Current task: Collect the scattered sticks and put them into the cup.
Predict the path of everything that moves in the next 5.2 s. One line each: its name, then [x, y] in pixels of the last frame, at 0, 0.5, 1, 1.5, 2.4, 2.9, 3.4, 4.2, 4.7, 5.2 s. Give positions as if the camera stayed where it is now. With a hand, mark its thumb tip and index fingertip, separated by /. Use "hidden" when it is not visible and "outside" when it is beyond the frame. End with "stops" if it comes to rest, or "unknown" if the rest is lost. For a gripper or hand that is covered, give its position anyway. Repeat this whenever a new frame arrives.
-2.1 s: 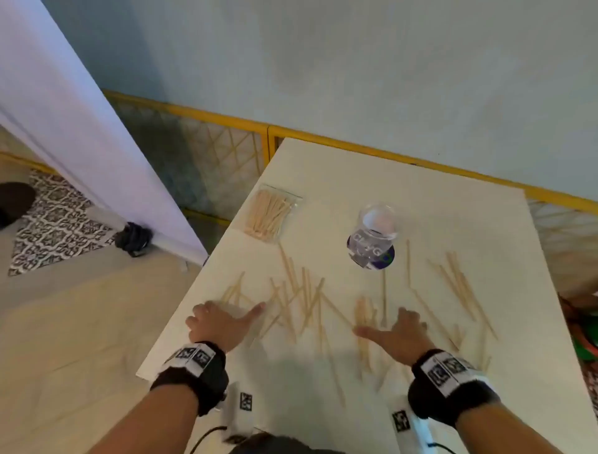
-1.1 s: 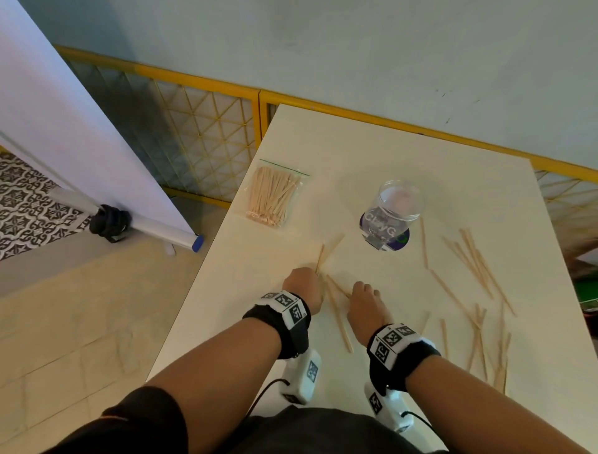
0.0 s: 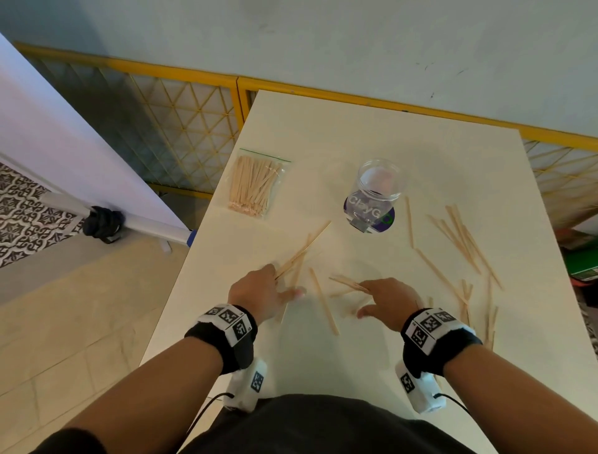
small bunch of wooden sticks: [292, 262] [297, 263] [296, 235] [317, 234] [259, 225] [237, 323] [324, 283] [431, 292] [417, 273] [395, 219]
small bunch of wooden sticks: [353, 285] [350, 287] [334, 286] [340, 295] [349, 267] [378, 280] [499, 312] [465, 305] [469, 290] [489, 222]
left hand: [305, 286]/[278, 285] [293, 276]/[285, 271] [290, 243]/[286, 246] [314, 251]/[306, 234] [260, 235]/[266, 235] [235, 336]/[218, 343] [320, 298]/[308, 295] [421, 313]/[414, 321] [411, 294]/[396, 288] [395, 204]/[401, 207]
right hand: [357, 307]/[354, 286] [365, 293]/[362, 288] [324, 303]/[346, 299] [343, 309]/[353, 314] [359, 287]/[358, 283] [378, 291]/[383, 299] [478, 321]/[496, 332] [471, 326]/[475, 320] [475, 301]/[471, 303] [476, 203]/[465, 209]

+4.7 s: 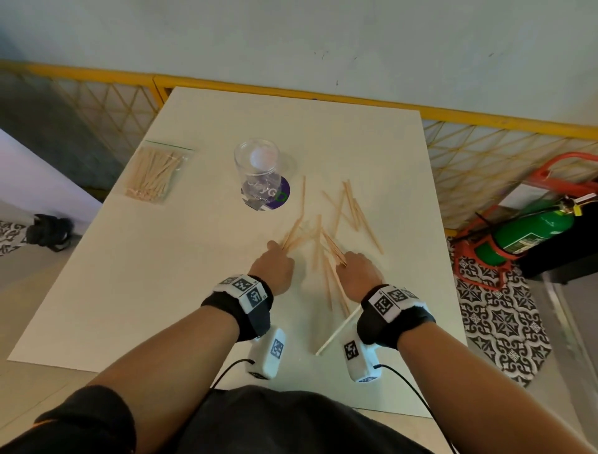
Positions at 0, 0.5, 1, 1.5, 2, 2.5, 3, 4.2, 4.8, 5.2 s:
small bunch of wooden sticks: [290, 241] [237, 184] [224, 85] [245, 123] [244, 137] [245, 155] hidden hidden hidden hidden
small bunch of wooden sticks: [336, 253] [317, 180] [274, 85] [278, 130] [273, 141] [258, 157] hidden hidden hidden hidden
small bunch of wooden sticks: [353, 208] [353, 208] [353, 208] [353, 208] [353, 208] [353, 208] [353, 208] [374, 201] [371, 314] [359, 318]
few thin wooden sticks: hidden hidden hidden hidden hidden hidden hidden [329, 295] [325, 255] [322, 264]
left hand: [285, 260]/[276, 257] [245, 172]/[247, 175] [234, 86]/[238, 86] [247, 126]/[254, 141] [250, 136]/[245, 144] [247, 114]/[238, 117] [258, 132]/[257, 119] [343, 276]/[328, 268] [318, 266]/[316, 259] [310, 267]/[305, 258]
right hand: [342, 262]/[344, 266] [314, 166]/[303, 172] [274, 80]/[265, 88] [272, 138]/[267, 143] [269, 144]/[273, 152] [261, 130]/[261, 138] [304, 203]/[355, 189] [376, 200]/[373, 208] [360, 325]/[361, 300] [367, 311]/[368, 311]

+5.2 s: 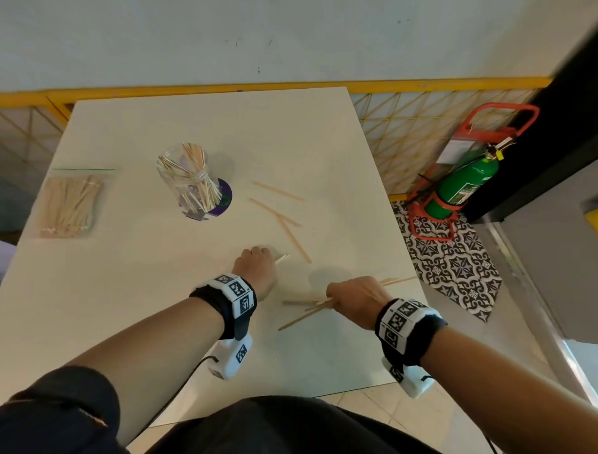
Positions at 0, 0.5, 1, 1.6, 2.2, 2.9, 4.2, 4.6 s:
small bunch of wooden sticks: [327, 303] [323, 236] [295, 184] [276, 200] [241, 198] [167, 184] [157, 115] hidden
few thin wooden sticks: [279, 260] [271, 221] [264, 218] [245, 219] [234, 228] hidden hidden hidden
left hand: [267, 267]/[261, 258] [272, 224]/[260, 229] [273, 227]/[256, 229] [241, 233]/[237, 233] [232, 159]/[244, 192] [174, 174]/[187, 173] [161, 111]/[167, 109] unknown
right hand: [330, 296]/[333, 295] [338, 256]/[338, 250] [296, 200]/[305, 199] [290, 203]/[293, 208] [241, 207]/[251, 222] [189, 200]/[169, 196] [191, 145]/[178, 116] unknown

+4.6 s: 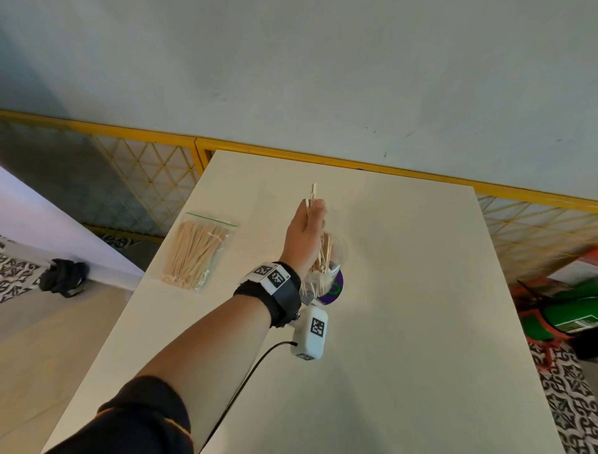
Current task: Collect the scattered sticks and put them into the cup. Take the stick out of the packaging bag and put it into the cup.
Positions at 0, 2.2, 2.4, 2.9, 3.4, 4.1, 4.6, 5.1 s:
clear zip bag with green seal: [197, 252] hidden [360, 421] [358, 417] [372, 432] [331, 399] [311, 383] [308, 369]

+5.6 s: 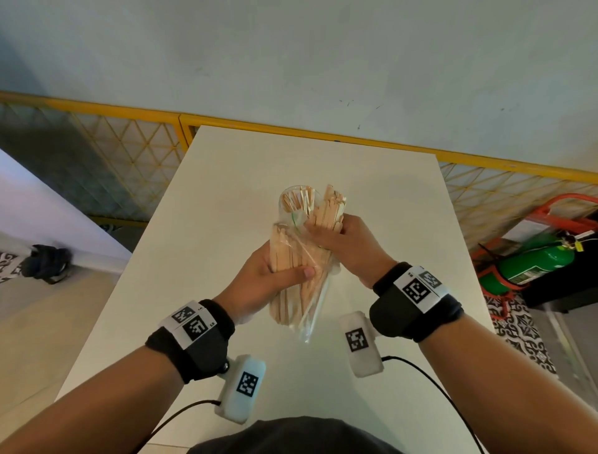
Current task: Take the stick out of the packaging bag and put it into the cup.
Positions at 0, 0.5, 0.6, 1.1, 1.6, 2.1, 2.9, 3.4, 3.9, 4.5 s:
clear zip bag with green seal: [299, 276] [289, 274] [289, 273] [287, 271] [274, 259] [232, 234] [234, 239] [233, 239] [239, 236] [239, 238]
thick bundle of wooden sticks: [321, 242] [292, 235] [290, 234] [280, 224] [270, 135] [283, 104] [268, 118] [272, 142] [276, 146] [266, 161]
thick bundle of wooden sticks: [283, 274] [273, 275] [271, 275] [270, 273] [254, 263] [218, 242] [220, 245] [221, 247] [226, 243] [227, 245]
left hand: [311, 270]/[310, 247] [297, 275]/[297, 251] [296, 274]/[295, 249] [293, 274]/[291, 254] [278, 261]/[277, 247] [239, 233]/[234, 219] [241, 237]/[233, 222] [240, 237]/[233, 224] [245, 235]/[239, 220] [247, 235]/[241, 224]
right hand: [303, 228]/[302, 234] [295, 226]/[298, 219] [296, 228]/[295, 225] [304, 219]/[311, 227] [321, 153]/[322, 160] [317, 123]/[322, 133] [294, 144]/[310, 150] [293, 171]/[309, 183] [301, 167]/[313, 179] [288, 200]/[304, 196]

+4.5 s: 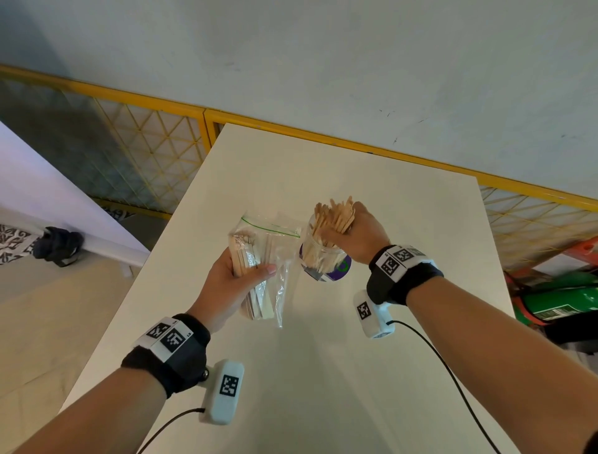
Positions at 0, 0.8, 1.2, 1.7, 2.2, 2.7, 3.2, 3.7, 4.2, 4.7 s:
clear zip bag with green seal: [263, 269] [269, 269] [271, 271] [283, 282] [287, 311] [285, 285] [302, 279] [306, 275] [303, 271] [298, 262]
thick bundle of wooden sticks: [331, 229] [321, 243] [321, 236] stops
thick bundle of wooden sticks: [249, 275] [255, 276] [257, 277] [275, 281] [285, 309] [281, 282] [300, 274] [318, 241] [326, 224] [344, 185]
left hand: [273, 268]/[266, 251] [279, 270]/[272, 249] [279, 270]/[273, 249] [298, 279]/[287, 242] [304, 308]/[306, 303] [302, 283]/[290, 245] [318, 272]/[311, 237] [320, 269]/[322, 246] [314, 267]/[314, 240] [307, 259]/[299, 245]
right hand: [321, 227]/[340, 226] [320, 213]/[341, 237] [317, 228]/[321, 205] [287, 268]/[288, 255] [276, 288]/[287, 267] [289, 236]/[298, 246] [293, 232]/[302, 228] [309, 210]/[318, 208] [311, 202]/[317, 212] [339, 149]/[332, 158]

